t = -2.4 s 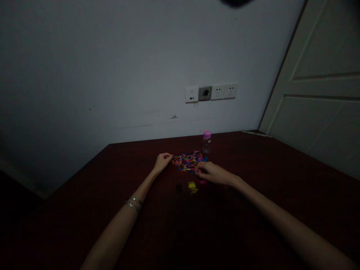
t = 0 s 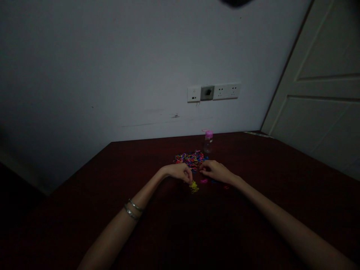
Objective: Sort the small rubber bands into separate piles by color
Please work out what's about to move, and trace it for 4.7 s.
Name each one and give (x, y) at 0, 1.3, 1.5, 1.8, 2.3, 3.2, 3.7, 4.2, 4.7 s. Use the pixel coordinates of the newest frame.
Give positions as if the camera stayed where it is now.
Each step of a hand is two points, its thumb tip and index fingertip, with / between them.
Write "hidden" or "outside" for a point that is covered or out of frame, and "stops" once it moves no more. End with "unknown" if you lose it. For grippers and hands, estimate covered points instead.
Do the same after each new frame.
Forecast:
blue rubber band: (200, 170) (211, 177) (213, 178) hidden hidden hidden hidden hidden hidden
blue rubber band: hidden hidden hidden hidden hidden (178, 165) (211, 181) hidden hidden
left hand: (190, 185)/(192, 185) (172, 158)/(170, 161) (172, 161)/(171, 163) (173, 166)/(173, 167) (178, 169)/(178, 168) (177, 166)/(178, 167) (206, 182)/(209, 183) (209, 177)/(208, 177) (172, 153)/(171, 155)
right hand: (202, 172)/(201, 171) (216, 175)/(214, 177) (219, 177)/(216, 179) (218, 175)/(216, 177) (216, 171)/(214, 173) (216, 170)/(214, 173) (217, 167)/(214, 170) (216, 165)/(213, 166) (208, 164)/(205, 161)

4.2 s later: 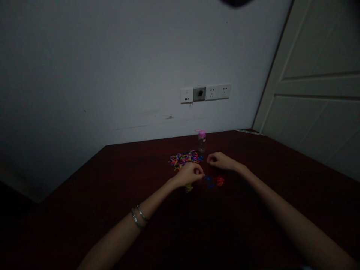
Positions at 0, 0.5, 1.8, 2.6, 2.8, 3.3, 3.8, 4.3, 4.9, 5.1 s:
yellow rubber band: hidden hidden hidden hidden (175, 165) (188, 182) (188, 185) hidden hidden hidden
pink rubber band: hidden hidden hidden hidden hidden hidden hidden hidden (197, 165) (200, 177)
left hand: (203, 176)/(203, 176) (167, 154)/(166, 156) (170, 160)/(170, 162) (172, 170)/(175, 171) (171, 169)/(173, 170) (184, 182)/(188, 183) (186, 183)/(189, 184) (171, 160)/(171, 163) (173, 164)/(173, 166) (174, 167)/(175, 168)
right hand: (210, 163)/(208, 165) (203, 163)/(200, 161) (203, 176)/(201, 177) (204, 176)/(201, 176) (205, 174)/(202, 175) (203, 168)/(201, 169) (200, 169)/(198, 169) (193, 169)/(192, 168) (200, 170)/(199, 171) (204, 177)/(202, 178)

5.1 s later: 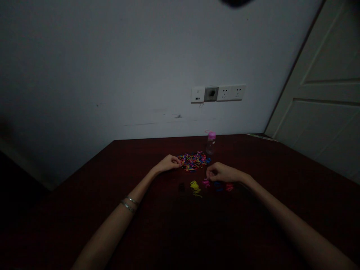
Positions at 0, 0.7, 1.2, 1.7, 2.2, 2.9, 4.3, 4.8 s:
pink rubber band: hidden hidden (184, 162) (209, 183) hidden hidden hidden hidden
left hand: (181, 166)/(181, 167) (186, 170)/(185, 171) (185, 163)/(184, 165) (206, 184)/(207, 185) (195, 167)/(194, 170) (173, 155)/(173, 157) stops
right hand: (211, 179)/(209, 181) (213, 177)/(210, 179) (213, 175)/(211, 177) (214, 166)/(212, 167) (215, 164)/(212, 161) (211, 162)/(210, 162) (213, 165)/(212, 165) (216, 165)/(213, 164)

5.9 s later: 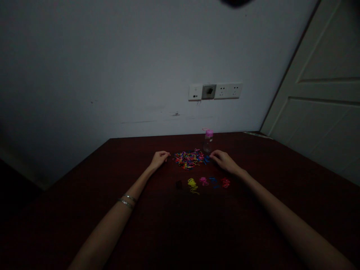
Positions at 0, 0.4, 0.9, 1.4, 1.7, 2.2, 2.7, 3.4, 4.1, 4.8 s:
blue rubber band: (209, 157) (213, 162) (215, 179) hidden hidden hidden hidden hidden hidden hidden
red rubber band: hidden hidden hidden hidden hidden (181, 163) (200, 164) (218, 177) (228, 190) (228, 190)
left hand: (169, 153)/(171, 156) (170, 153)/(171, 156) (171, 155)/(170, 158) (178, 163)/(177, 164) (184, 169)/(183, 168) (181, 164)/(181, 166) (197, 165)/(198, 167) (216, 176)/(215, 176) (166, 150)/(167, 154) (166, 150)/(167, 155)
right hand: (211, 156)/(211, 158) (215, 161)/(215, 164) (217, 179)/(217, 181) (217, 166)/(215, 168) (218, 166)/(215, 168) (218, 166)/(215, 167) (218, 166)/(215, 167) (218, 165)/(215, 167) (210, 162)/(209, 161) (211, 159)/(210, 160)

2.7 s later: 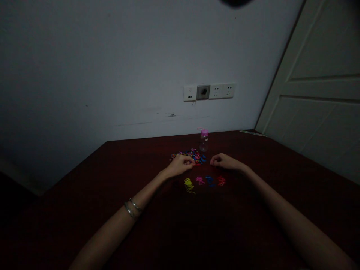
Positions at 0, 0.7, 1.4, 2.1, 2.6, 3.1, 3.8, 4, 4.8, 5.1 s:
red rubber band: (196, 164) (215, 176) (224, 188) stops
blue rubber band: hidden hidden hidden (205, 157) (209, 160) (208, 173) hidden hidden hidden hidden
left hand: (193, 165)/(195, 167) (212, 175)/(211, 175) (163, 151)/(164, 155) (163, 152)/(164, 156) (162, 152)/(164, 156) (163, 152)/(164, 156) (173, 163)/(174, 164) (180, 170)/(180, 169) (177, 160)/(177, 161) (176, 160)/(175, 161)
right hand: (214, 165)/(212, 166) (214, 164)/(212, 166) (207, 162)/(206, 161) (207, 159)/(207, 160) (211, 161)/(210, 162) (211, 172)/(212, 174) (211, 173)/(212, 173) stops

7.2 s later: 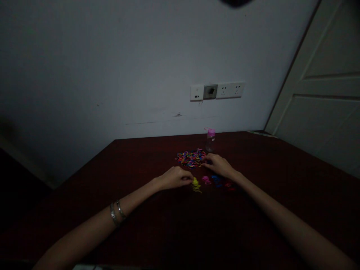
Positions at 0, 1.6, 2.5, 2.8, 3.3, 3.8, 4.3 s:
blue rubber band: hidden hidden hidden (178, 157) (190, 161) (219, 186) hidden
left hand: (191, 182)/(193, 181) (169, 148)/(169, 149) (178, 163)/(180, 163) (176, 159)/(178, 159) (188, 162)/(189, 162) (214, 188)/(216, 188) (213, 176)/(213, 173)
right hand: (203, 164)/(202, 162) (200, 184)/(199, 183) (207, 170)/(207, 171) (210, 168)/(208, 169) (212, 163)/(210, 164) (215, 161)/(213, 161) (218, 158)/(215, 157)

